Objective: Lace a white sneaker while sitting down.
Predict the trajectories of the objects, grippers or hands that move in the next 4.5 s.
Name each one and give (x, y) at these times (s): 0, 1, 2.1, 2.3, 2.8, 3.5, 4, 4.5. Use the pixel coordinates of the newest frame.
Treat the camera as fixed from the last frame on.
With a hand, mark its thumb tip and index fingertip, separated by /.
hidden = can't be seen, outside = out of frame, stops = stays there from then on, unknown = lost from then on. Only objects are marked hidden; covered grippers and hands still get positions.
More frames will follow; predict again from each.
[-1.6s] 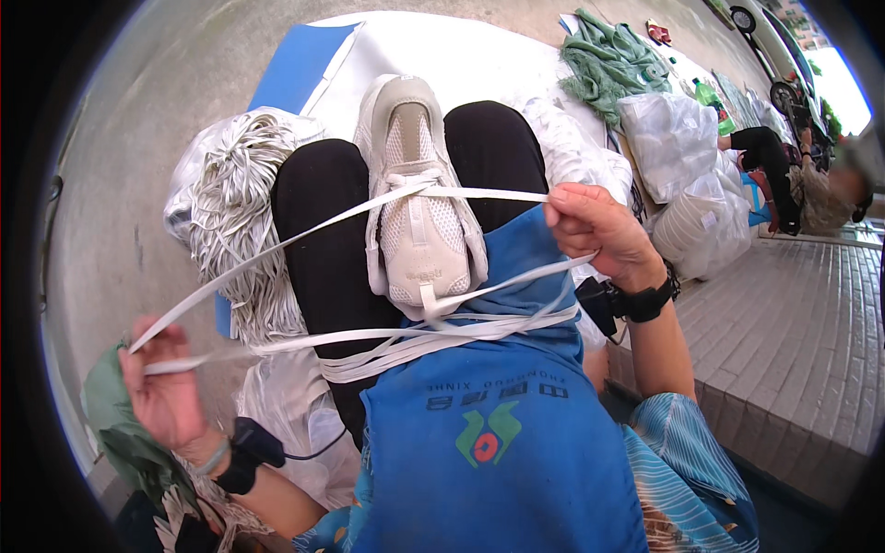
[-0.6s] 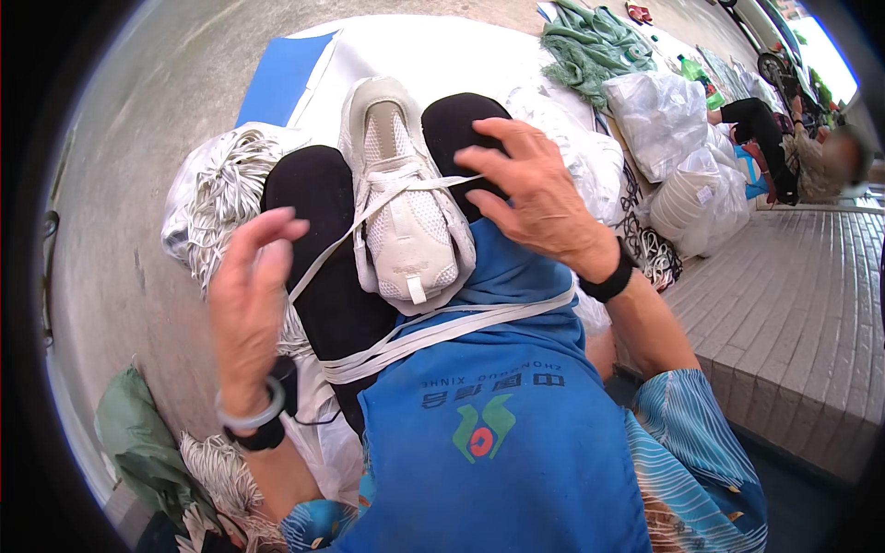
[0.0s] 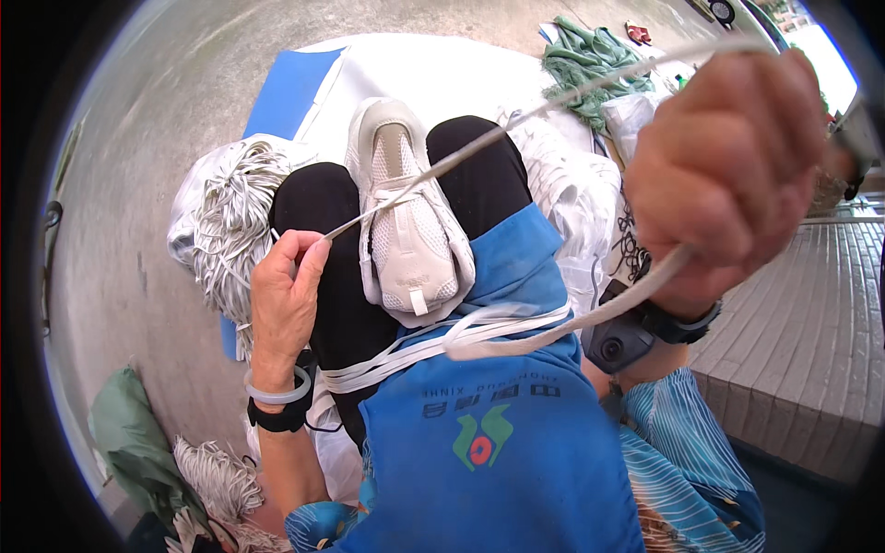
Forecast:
left hand: (325, 242)/(324, 246) (336, 261)/(333, 216) (348, 231)/(351, 229) (351, 220)/(354, 219) (349, 217)/(353, 218) (345, 218)/(340, 214) (348, 215)/(340, 203) (365, 247)/(354, 212)
right hand: (770, 75)/(769, 176) (502, 295)/(495, 272) (509, 294)/(504, 288) (508, 295)/(504, 289) (489, 279)/(486, 267) (452, 225)/(452, 222) (426, 223)/(434, 220) (431, 248)/(430, 236)

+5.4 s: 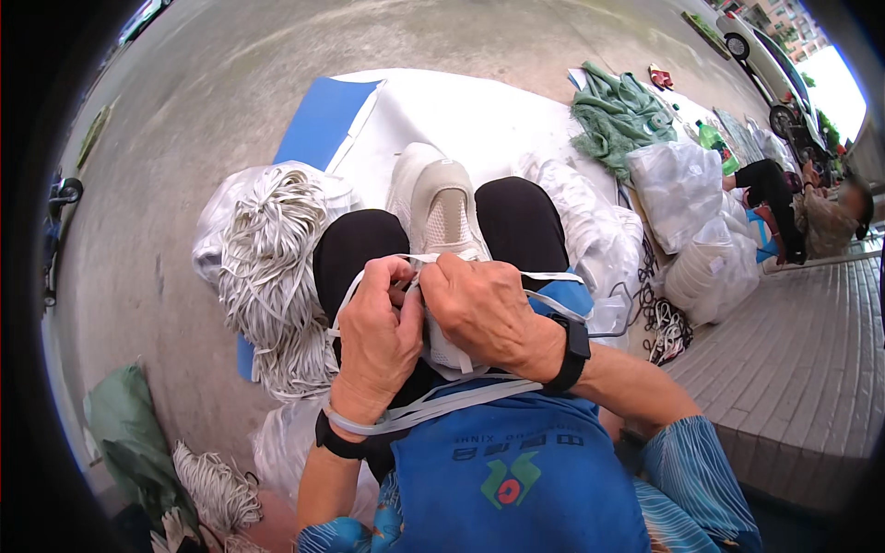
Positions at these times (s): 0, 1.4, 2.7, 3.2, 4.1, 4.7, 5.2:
white sneaker: (442, 256) (458, 258) (454, 251) (459, 256) (454, 257) (461, 258) (456, 280)
white flat shoelace: (431, 259) (451, 263) (445, 258) (454, 255) (453, 257) (462, 263) (457, 283)
left hand: (413, 292)/(412, 274) (471, 317)/(471, 302) (475, 304)/(460, 265) (471, 296)/(465, 268) (477, 283)/(475, 273) (509, 433)/(510, 422) (490, 258)/(536, 275)
right hand: (435, 292)/(438, 283) (512, 273)/(506, 272) (496, 262)/(508, 265) (497, 298)/(505, 251) (497, 291)/(494, 270) (458, 385)/(454, 368) unknown

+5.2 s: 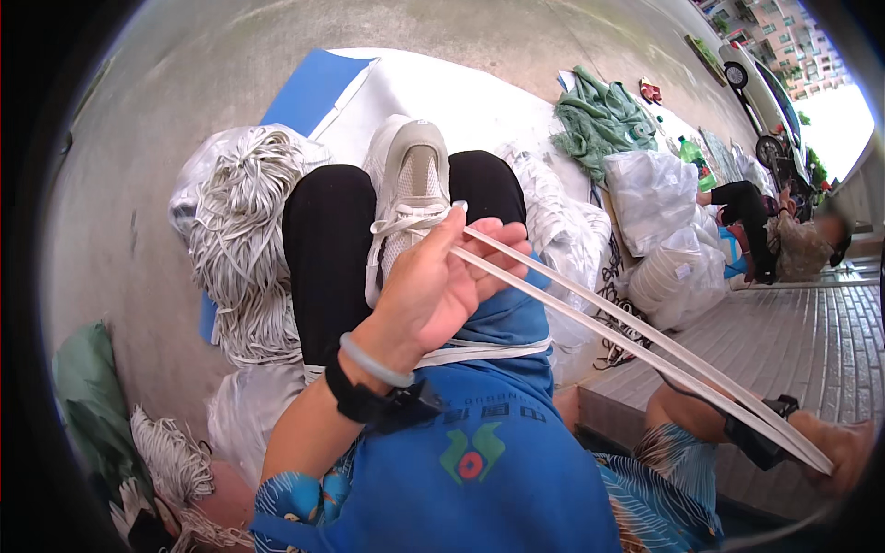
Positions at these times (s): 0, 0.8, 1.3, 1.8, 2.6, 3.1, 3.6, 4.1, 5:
white sneaker: (411, 214) (411, 214) (422, 227) (423, 225) (421, 230) (418, 229) (421, 228) (424, 227) (423, 220)
white flat shoelace: (419, 221) (421, 221) (422, 221) (418, 221) (419, 219) (419, 221) (429, 218) (438, 225) (428, 217)
left hand: (454, 215)/(497, 237) (502, 388)/(498, 390) (394, 233)/(391, 219) (390, 219)/(390, 209) (393, 236)/(390, 221) (387, 226)/(385, 234) (400, 229)/(405, 216) (412, 236)/(434, 214) (395, 237)/(419, 214)

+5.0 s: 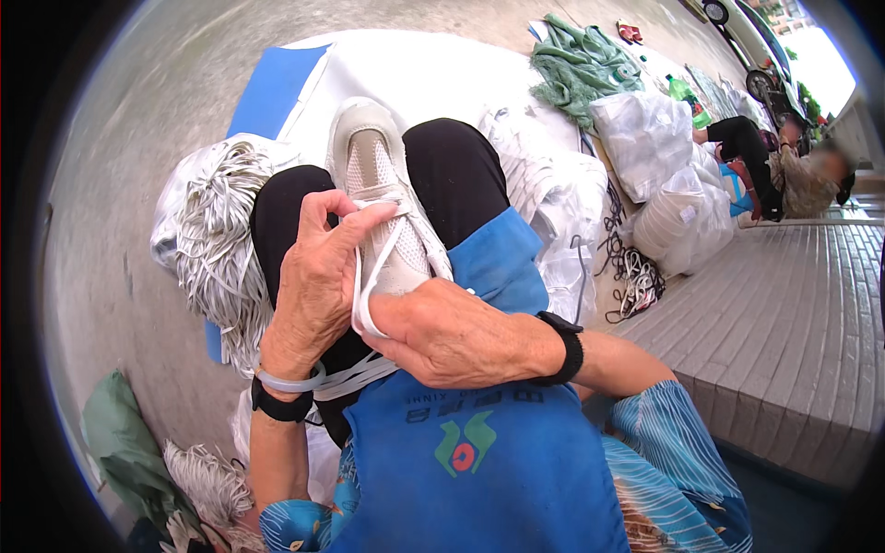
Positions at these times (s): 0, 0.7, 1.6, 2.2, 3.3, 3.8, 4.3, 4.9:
left hand: (359, 234)/(379, 205) (333, 264)/(352, 285) (136, 359)/(144, 362) (99, 463)/(96, 456) (312, 257)/(313, 259) (319, 274)/(320, 265) (322, 247)/(325, 248) (332, 234)/(331, 240)
right hand: (380, 344)/(385, 333) (423, 405)/(417, 373) (500, 215)/(495, 247) (537, 189)/(534, 200) (501, 231)/(494, 221) (435, 276)/(426, 246) (434, 257)/(433, 244) (450, 214)/(453, 210)

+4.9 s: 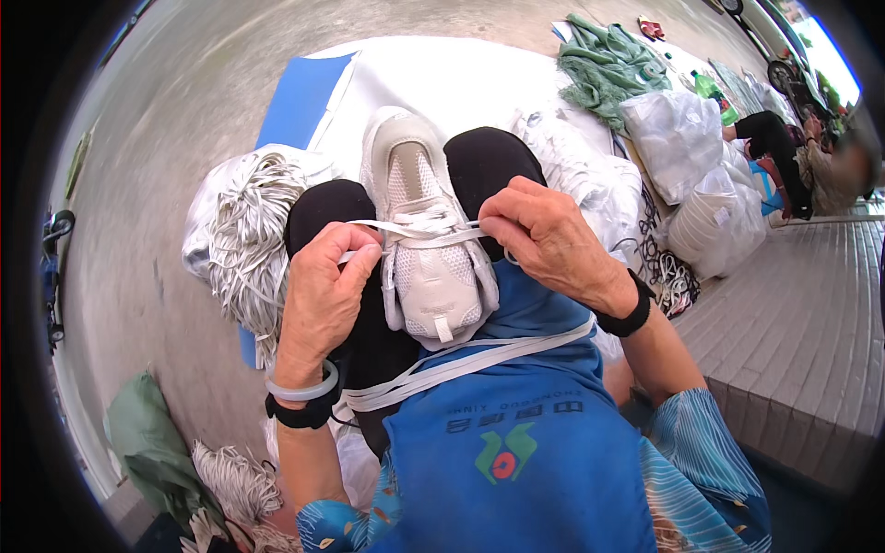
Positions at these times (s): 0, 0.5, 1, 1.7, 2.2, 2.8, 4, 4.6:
white sneaker: (423, 231) (423, 231) (426, 233) (427, 235) (428, 234) (426, 226) (433, 208) (409, 229)
left hand: (373, 248)/(371, 254) (370, 244)/(366, 246) (384, 271)/(369, 246) (378, 263)/(384, 239) (381, 254)/(388, 241) (456, 269)/(449, 248) (465, 251)/(451, 244) (433, 246)/(431, 228)
right hand: (492, 227)/(495, 223) (492, 234)/(492, 229) (480, 226)/(484, 221) (483, 225)/(495, 229) (474, 235)/(481, 233) (481, 276)/(487, 234) (472, 249)/(463, 234) (465, 247)/(460, 235)

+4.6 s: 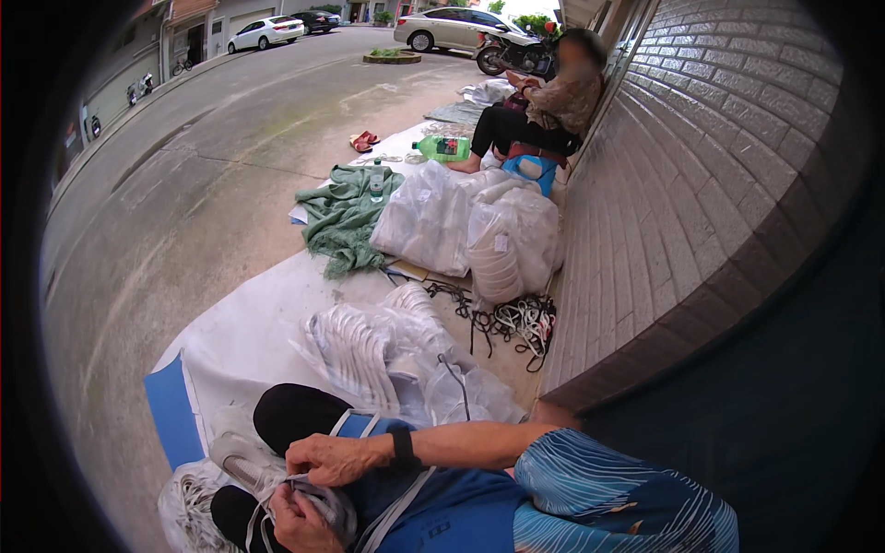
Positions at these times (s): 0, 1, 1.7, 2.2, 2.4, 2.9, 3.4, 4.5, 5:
white flat shoelace: (277, 488) (263, 493) (246, 500) (265, 502) (273, 495) stops
left hand: (293, 493)/(283, 484) (299, 542)/(308, 540) (296, 498)/(327, 477) outside (421, 546)/(440, 548) (289, 551)/(309, 540) (312, 540)/(322, 544) (276, 517)/(266, 512) (280, 525)/(276, 522)
right hand: (306, 482)/(300, 476) (316, 529)/(284, 512) (707, 443)/(688, 492) (367, 537)/(373, 536) (325, 539)/(329, 544) outside outside (287, 490)/(288, 486) (286, 476)/(288, 469)

